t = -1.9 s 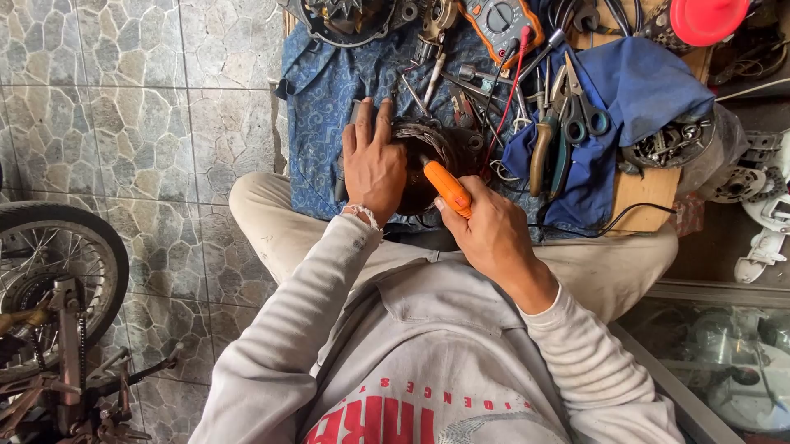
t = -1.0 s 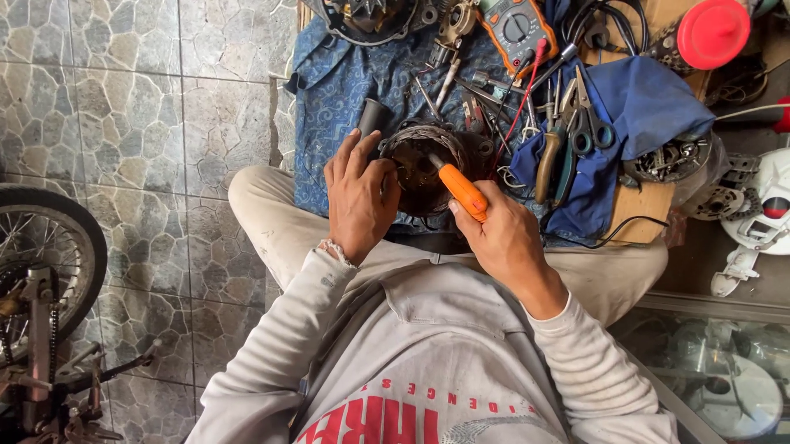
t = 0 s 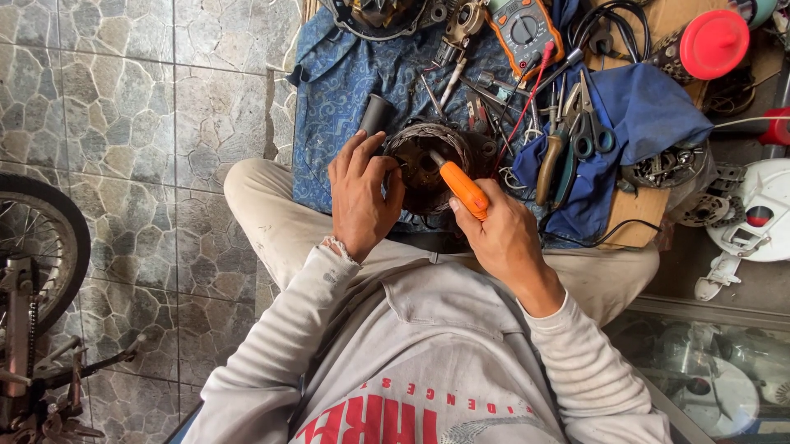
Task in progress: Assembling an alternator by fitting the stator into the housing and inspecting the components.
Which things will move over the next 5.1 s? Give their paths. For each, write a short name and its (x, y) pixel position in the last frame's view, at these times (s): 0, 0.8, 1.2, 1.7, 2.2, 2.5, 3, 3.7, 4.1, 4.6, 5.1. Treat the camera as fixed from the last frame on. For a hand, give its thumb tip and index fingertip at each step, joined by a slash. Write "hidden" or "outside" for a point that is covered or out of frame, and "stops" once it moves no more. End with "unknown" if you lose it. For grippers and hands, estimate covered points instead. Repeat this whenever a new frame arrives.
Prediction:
left hand: (397, 170)/(394, 165) (397, 169)/(394, 167) (398, 170)/(394, 167) (398, 171)/(395, 168) (400, 169)/(397, 167) (411, 156)/(407, 156) stops

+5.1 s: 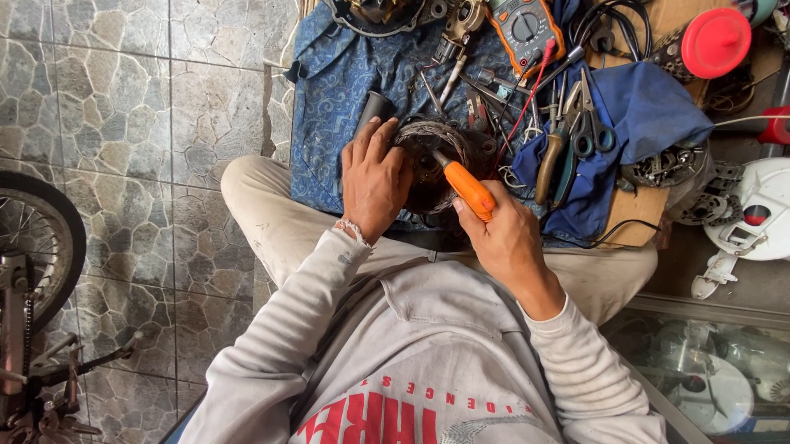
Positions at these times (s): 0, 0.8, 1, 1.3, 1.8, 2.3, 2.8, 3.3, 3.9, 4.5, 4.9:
orange soldering gun: (467, 186) (468, 188) (471, 191) (553, 199) (603, 165) (602, 170) (590, 171) (565, 174) (623, 158) stops
alternator housing with copper-wound stator: (431, 164) (431, 164) (431, 164) (431, 164) (431, 164) (431, 164) (431, 164) (431, 164) (431, 164) (419, 149) (409, 152)
left hand: (409, 158)/(401, 156) (410, 158)/(403, 157) (410, 157)/(405, 155) (360, 139)/(358, 139) (371, 115)/(367, 107) (396, 93)/(393, 87) (393, 89)/(391, 84) (434, 103)/(430, 99) (380, 155)/(383, 153) (390, 96)/(392, 97) (358, 141)/(357, 141)
right hand: (454, 204)/(469, 195) (456, 206)/(471, 197) (458, 211)/(473, 200) (532, 220)/(527, 225) (582, 184)/(583, 176) (581, 192)/(580, 179) (571, 191)/(570, 180) (551, 198)/(550, 180) (607, 172)/(605, 155) stops

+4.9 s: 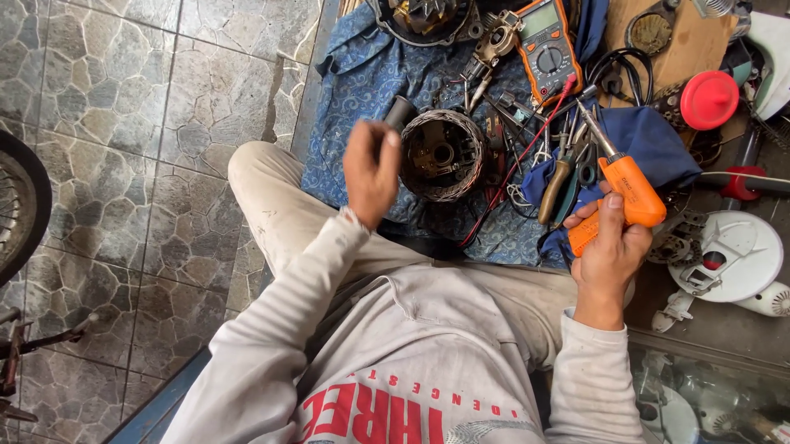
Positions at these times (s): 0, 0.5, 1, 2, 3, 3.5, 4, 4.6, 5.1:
orange soldering gun: (628, 187) (638, 195) (627, 193) (614, 183) stops
alternator housing with copper-wound stator: (442, 155) (442, 155) (442, 155) (428, 136) (432, 142) (433, 142) (435, 145) stops
left hand: (393, 137)/(392, 137) (519, 205)/(522, 194) (435, 184)/(430, 181) (412, 154)/(413, 158) (418, 162)/(417, 166) (419, 162)/(416, 165) (421, 165)/(418, 169) stops
right hand: (617, 197)/(608, 184) (627, 203)/(616, 189) (615, 201)/(605, 188) (602, 194)/(597, 179) (598, 192)/(598, 178) stops

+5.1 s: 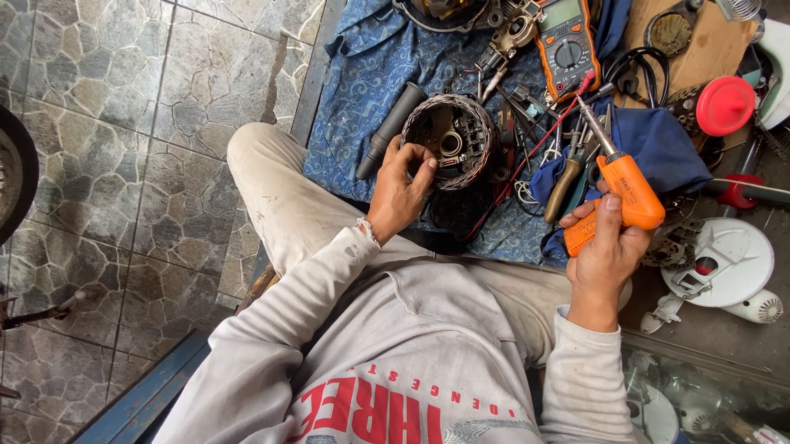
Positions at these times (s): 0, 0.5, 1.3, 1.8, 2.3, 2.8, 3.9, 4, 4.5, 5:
orange soldering gun: (627, 186) (626, 186) (626, 186) (638, 184) (653, 193) (642, 185) (639, 191) (639, 189) (642, 190) (646, 196)
left hand: (433, 163)/(430, 165) (431, 158)/(429, 162) (435, 170)/(433, 169) (691, 441)/outside unknown
right hand: (611, 197)/(611, 183) (612, 197)/(609, 181) (613, 196)/(607, 179) (625, 196)/(623, 178) (643, 196)/(634, 180) (627, 198)/(619, 178) (629, 201)/(624, 179) (629, 201)/(627, 178) (627, 201)/(622, 184) (633, 209)/(630, 189)

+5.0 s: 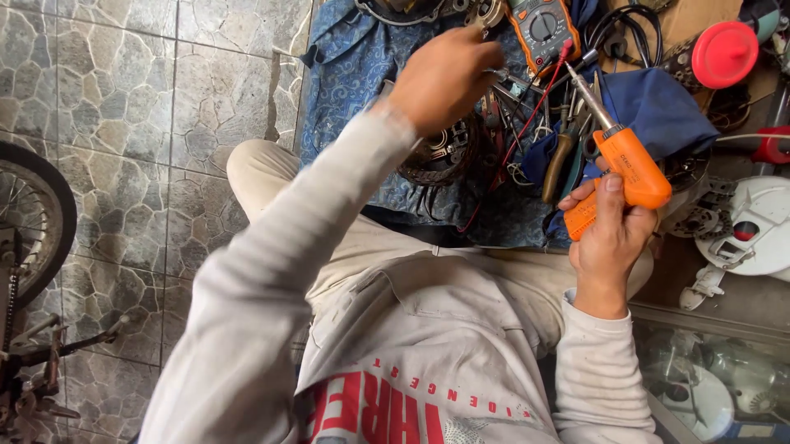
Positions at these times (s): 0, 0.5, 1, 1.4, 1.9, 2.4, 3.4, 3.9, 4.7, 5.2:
orange soldering gun: (627, 164) (668, 188) (653, 187) (645, 178) (628, 163) (623, 166) (615, 168) stops
metal tweezers: hidden hidden hidden (487, 26) (386, 152) (427, 153) (415, 122) stops
left hand: (484, 77)/(490, 67) (490, 73)/(473, 71) (481, 59)/(473, 68) (446, 48)/(456, 24) (377, 185)/(391, 165) (409, 167)/(403, 157) (418, 141)/(411, 137) stops
right hand: (613, 180)/(612, 159) (651, 203)/(655, 179) (636, 201)/(632, 180) (631, 191)/(627, 173) (614, 182)/(616, 159) (608, 185)/(612, 162) (598, 186)/(601, 162) stops

